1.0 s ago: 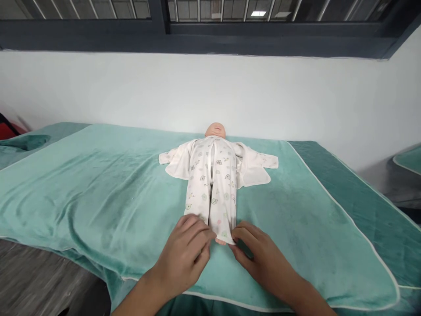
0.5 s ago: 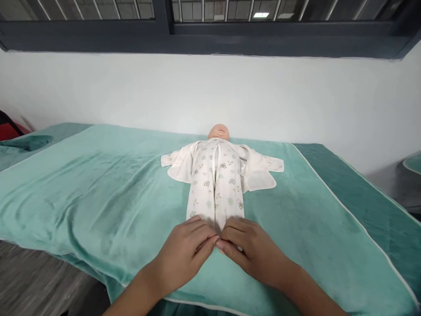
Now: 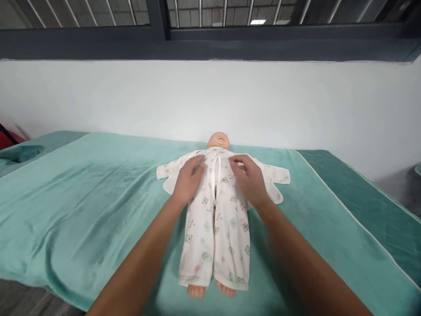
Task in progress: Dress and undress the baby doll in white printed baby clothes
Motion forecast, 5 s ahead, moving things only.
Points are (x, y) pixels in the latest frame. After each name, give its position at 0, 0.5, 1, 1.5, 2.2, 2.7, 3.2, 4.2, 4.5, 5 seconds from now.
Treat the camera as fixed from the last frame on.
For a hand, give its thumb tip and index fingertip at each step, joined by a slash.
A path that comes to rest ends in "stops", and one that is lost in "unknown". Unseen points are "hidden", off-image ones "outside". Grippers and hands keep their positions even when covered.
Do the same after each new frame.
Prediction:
white printed baby pants: (216, 219) (216, 211) (216, 212) (217, 216) (217, 218) (219, 210) (222, 210) (218, 219) stops
left hand: (204, 164)/(207, 158) (212, 150)/(210, 152) (209, 147)/(205, 151) (206, 154)/(215, 152) (201, 197)/(207, 190) (207, 189)/(212, 186) (208, 192)/(211, 184) (179, 192)/(186, 192) (173, 184)/(172, 177) (175, 181)/(169, 180)
right hand: (232, 164)/(228, 164) (232, 155)/(226, 153) (227, 151)/(231, 156) (232, 156)/(223, 150) (231, 200)/(224, 192) (231, 210)/(224, 202) (231, 206)/(227, 194) (270, 191)/(268, 190) (270, 192)/(275, 200) (226, 201)/(223, 196)

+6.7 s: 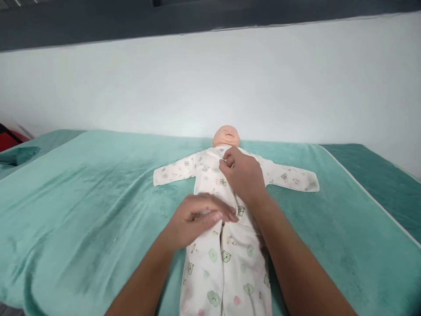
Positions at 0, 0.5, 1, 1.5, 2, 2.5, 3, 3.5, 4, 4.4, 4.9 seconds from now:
left hand: (224, 211)/(234, 222) (226, 145)/(234, 144) (221, 145)/(224, 143) (226, 143)/(233, 138) (225, 145)/(228, 148) (226, 144)/(225, 144) (227, 147)/(226, 144) (225, 149)/(227, 144) (224, 148)/(228, 146) (223, 148)/(228, 146) (221, 150)/(229, 146)
right hand: (226, 161)/(227, 161) (240, 148)/(245, 150) (235, 151)/(237, 156) (235, 143)/(235, 146) (231, 146)/(225, 144) (230, 148)/(225, 145) (230, 153)/(224, 149) (231, 148)/(228, 149) (235, 151)/(227, 153) (234, 155)/(223, 154) (227, 166)/(232, 161)

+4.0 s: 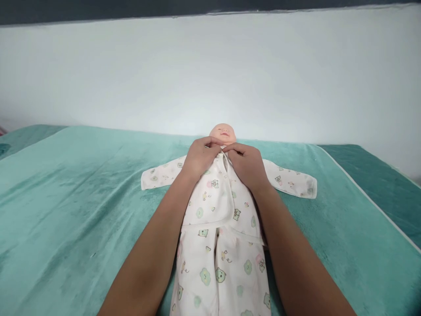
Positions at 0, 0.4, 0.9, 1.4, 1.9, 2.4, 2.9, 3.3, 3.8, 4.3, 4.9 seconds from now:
left hand: (220, 148)/(224, 146) (219, 149)/(224, 146) (216, 150)/(225, 147) (213, 154)/(223, 147) (217, 155)/(223, 156) (219, 158)/(219, 159) (221, 158)/(219, 163) (222, 157)/(222, 162) (224, 155)/(224, 168) (217, 161)/(227, 159) (225, 183)/(222, 184)
right hand: (231, 152)/(222, 154) (231, 156)/(218, 155) (222, 169)/(228, 163) (223, 163)/(221, 157) (227, 164)/(226, 157) (231, 162)/(230, 166) (229, 159)/(228, 162) (229, 158)/(227, 159) (223, 165)/(220, 161) (227, 184)/(234, 184) (231, 197)/(235, 208)

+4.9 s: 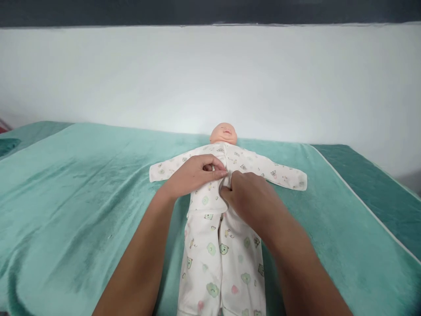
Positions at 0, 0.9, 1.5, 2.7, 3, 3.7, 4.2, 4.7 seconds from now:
right hand: (232, 186)/(236, 194) (233, 171)/(243, 186) (233, 166)/(236, 183) (226, 181)/(228, 172) (227, 180)/(227, 171) (230, 175)/(224, 169) (226, 179)/(224, 172) (228, 176)/(222, 168)

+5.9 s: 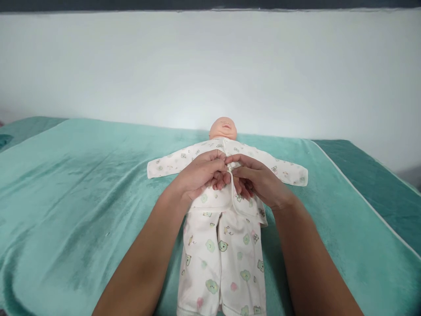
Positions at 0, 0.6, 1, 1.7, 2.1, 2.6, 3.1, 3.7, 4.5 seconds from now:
white printed baby shirt: (225, 178) (225, 177) (224, 178) (223, 178) (224, 177) (225, 169) (226, 169) (225, 170) (224, 174)
left hand: (227, 170)/(223, 165) (223, 174)/(230, 171) (220, 150)/(230, 144) (222, 148)/(226, 138) (222, 149)/(226, 139) (167, 171)/(163, 155) (149, 170)/(154, 159) (152, 169)/(160, 159) (177, 197)/(183, 186)
right hand: (233, 172)/(224, 163) (241, 158)/(241, 155) (236, 157)/(232, 150) (226, 153)/(223, 143) (227, 150)/(222, 143) (261, 170)/(260, 157) (288, 175)/(285, 165) (270, 186)/(263, 166) outside

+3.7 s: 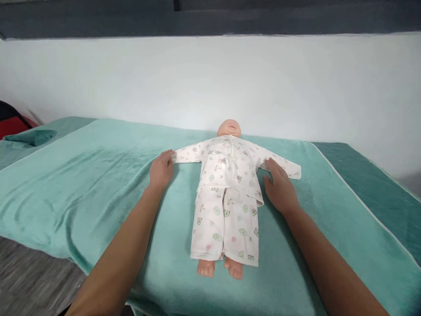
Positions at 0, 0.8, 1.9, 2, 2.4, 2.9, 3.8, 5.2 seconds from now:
white baby garment with teal prints: hidden hidden hidden hidden hidden hidden outside (218, 202)
left hand: (170, 159)/(175, 152) (190, 181)/(195, 174) (189, 190)/(203, 186) (189, 190)/(200, 190) (187, 183)/(194, 181) (187, 181)/(194, 181) (80, 283)/(77, 271) (224, 199)/(213, 174)
right hand: (267, 175)/(263, 159) (217, 260)/(213, 260) (248, 270)/(245, 278) (248, 267)/(250, 280) (233, 184)/(229, 182) (238, 149)/(234, 146) (269, 174)/(267, 166) (217, 250)/(238, 176)

